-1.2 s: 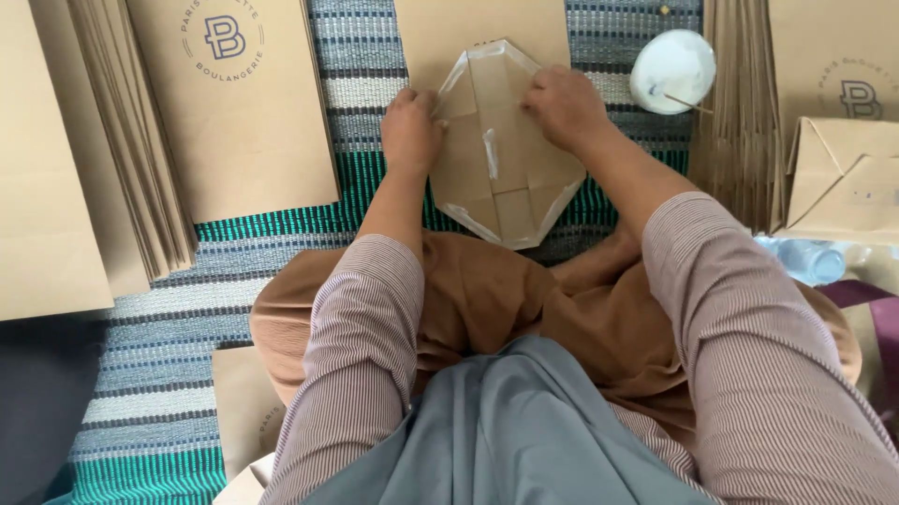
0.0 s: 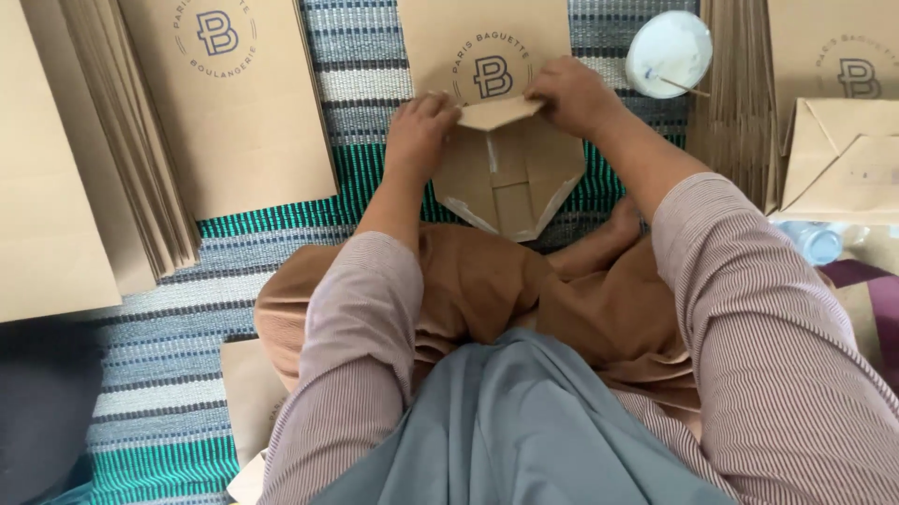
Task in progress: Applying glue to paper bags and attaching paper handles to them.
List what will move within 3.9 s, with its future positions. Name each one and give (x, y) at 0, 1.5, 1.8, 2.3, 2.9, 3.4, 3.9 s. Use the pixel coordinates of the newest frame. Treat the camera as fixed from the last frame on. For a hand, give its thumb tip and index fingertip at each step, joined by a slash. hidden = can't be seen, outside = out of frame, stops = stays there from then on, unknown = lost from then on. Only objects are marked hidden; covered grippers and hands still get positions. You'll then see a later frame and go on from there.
left hand: (443, 132)/(459, 111) (484, 160)/(471, 117) (488, 160)/(472, 114) (485, 160)/(486, 117) stops
right hand: (539, 104)/(528, 97) (526, 141)/(552, 98) (524, 141)/(551, 96) (515, 105)/(542, 61) (553, 59)/(548, 22) (515, 102)/(542, 53) (464, 141)/(486, 87)

